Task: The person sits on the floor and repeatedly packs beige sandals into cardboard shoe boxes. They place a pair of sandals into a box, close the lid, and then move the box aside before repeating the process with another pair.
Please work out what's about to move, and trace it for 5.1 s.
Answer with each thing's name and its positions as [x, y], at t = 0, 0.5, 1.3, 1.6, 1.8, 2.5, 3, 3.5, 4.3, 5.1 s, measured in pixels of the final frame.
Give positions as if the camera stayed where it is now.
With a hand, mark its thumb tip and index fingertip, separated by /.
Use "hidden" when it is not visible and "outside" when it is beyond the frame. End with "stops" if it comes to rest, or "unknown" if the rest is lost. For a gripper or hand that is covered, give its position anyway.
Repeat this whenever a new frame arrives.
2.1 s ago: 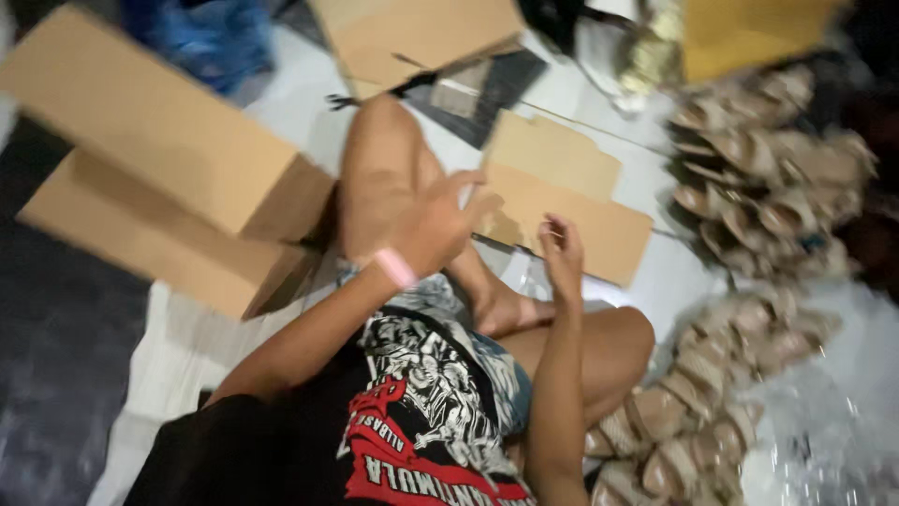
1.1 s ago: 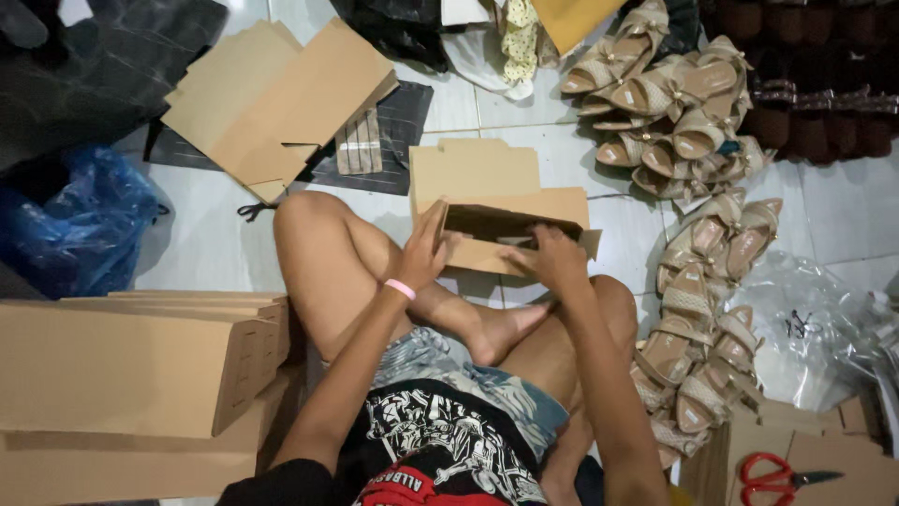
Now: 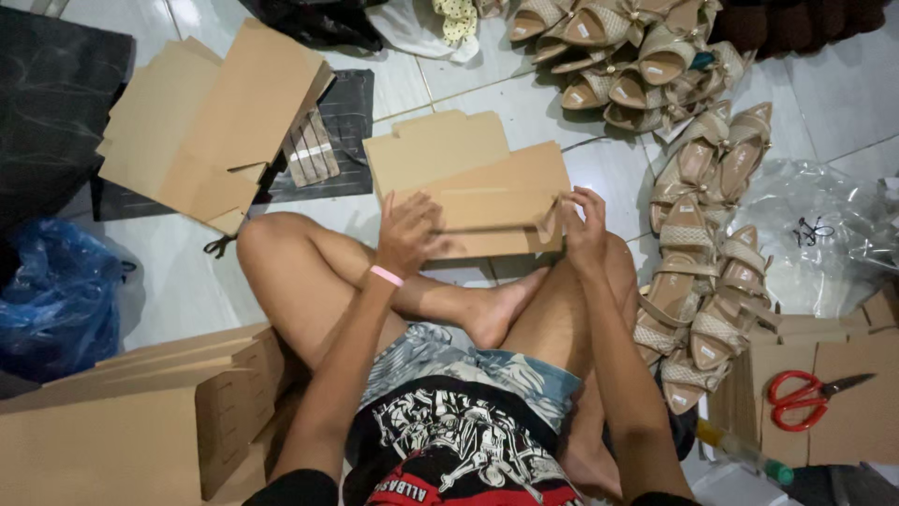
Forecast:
beige woven strap sandal: [730, 295] [730, 295] [730, 295] [730, 295] [745, 282] [547, 301] [527, 313] [527, 321] [554, 320] [541, 295]
beige woven strap sandal: [714, 330] [714, 330] [714, 330] [714, 330] [744, 313] [607, 331] [590, 324] [594, 339] [614, 338] [618, 312]
left hand: [449, 236]/[441, 211] [443, 212]/[430, 189] [410, 225]/[384, 216] [505, 308]/[505, 296] [497, 303]/[498, 294] [492, 296]/[501, 250] [459, 318]/[481, 290] [451, 312]/[479, 293] [469, 308]/[502, 288] [461, 289]/[494, 270]
right hand: [557, 202]/[560, 189] [532, 209]/[551, 195] [617, 271]/[635, 265] [691, 359]/[691, 363] [702, 333]/[712, 331] [618, 356]/[619, 329] [620, 340]/[615, 312] [602, 359]/[601, 327] [603, 362]/[606, 321] [630, 323]/[617, 293]

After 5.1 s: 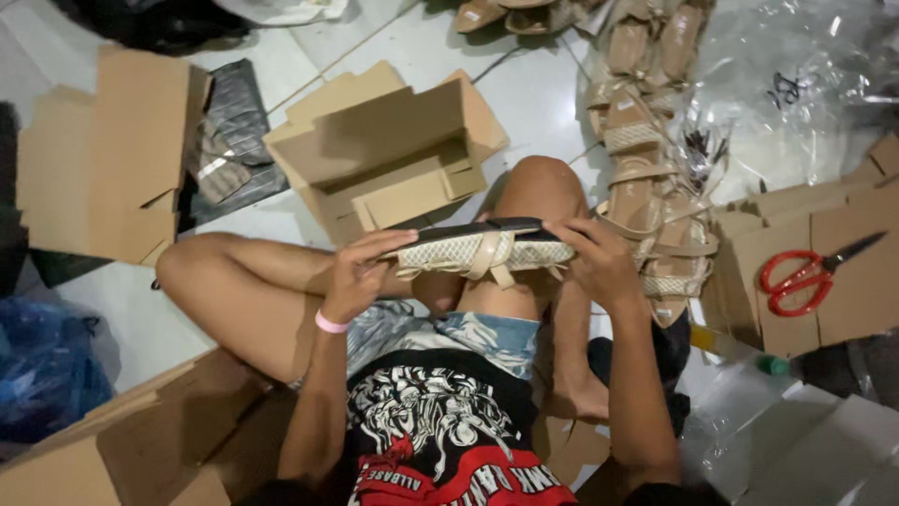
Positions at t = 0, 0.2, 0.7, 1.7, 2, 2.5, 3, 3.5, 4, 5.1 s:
brown cardboard shoe box: [393, 162] [393, 162] [393, 162] [393, 162] [393, 162] [393, 162] [393, 162] [393, 162] [393, 162] [416, 165]
beige woven strap sandal: [464, 250] [455, 255] [430, 267] [412, 224] [409, 223] [390, 190] [410, 190] [410, 190] [410, 190] hidden
beige woven strap sandal: [517, 253] [509, 259] [512, 279] [493, 251] [485, 250] [557, 204] [549, 205] [502, 280] [500, 283] [414, 187]
left hand: [388, 264]/[411, 237] [373, 271]/[399, 246] [342, 283]/[366, 259] [377, 232]/[364, 204] [362, 233]/[348, 207] [329, 218]/[329, 196] [309, 212]/[307, 197] [450, 293]/[451, 268] [430, 282]/[447, 282] [367, 225]/[364, 200]
right hand: [577, 251]/[550, 225] [576, 249]/[556, 232] [581, 257]/[578, 253] [526, 252]/[520, 266] [514, 250]/[503, 246] [618, 221]/[609, 195] [604, 235]/[599, 205] [567, 275]/[555, 246] [579, 267]/[566, 247] [484, 183]/[471, 173]

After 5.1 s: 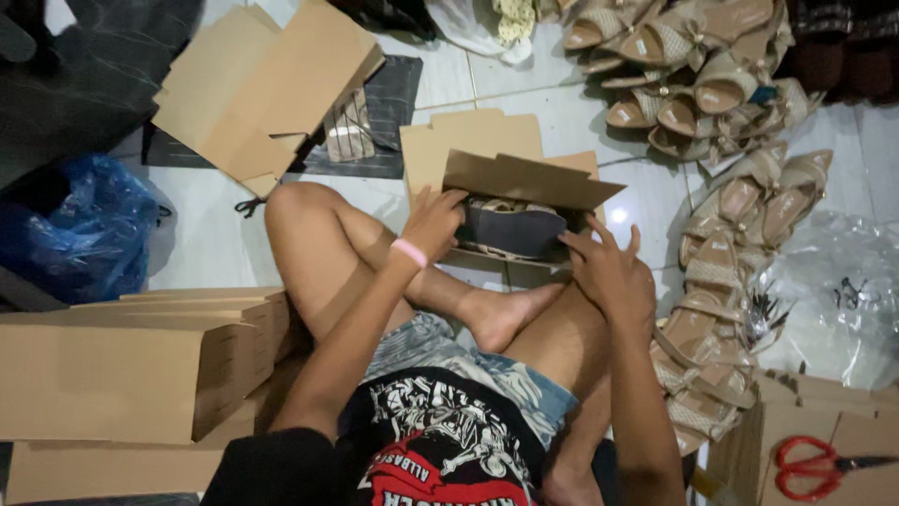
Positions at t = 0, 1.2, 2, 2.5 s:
brown cardboard shoe box: [520, 211] [508, 194] [503, 197] [502, 201]
beige woven strap sandal: [513, 229] [499, 211] [499, 211] hidden
left hand: [450, 241]/[460, 220] [443, 223]/[436, 170] [457, 223]/[440, 167] [445, 225]/[427, 170]
right hand: [571, 253]/[563, 240] [556, 242]/[570, 197] [498, 162]/[527, 95] [498, 223]/[480, 195]

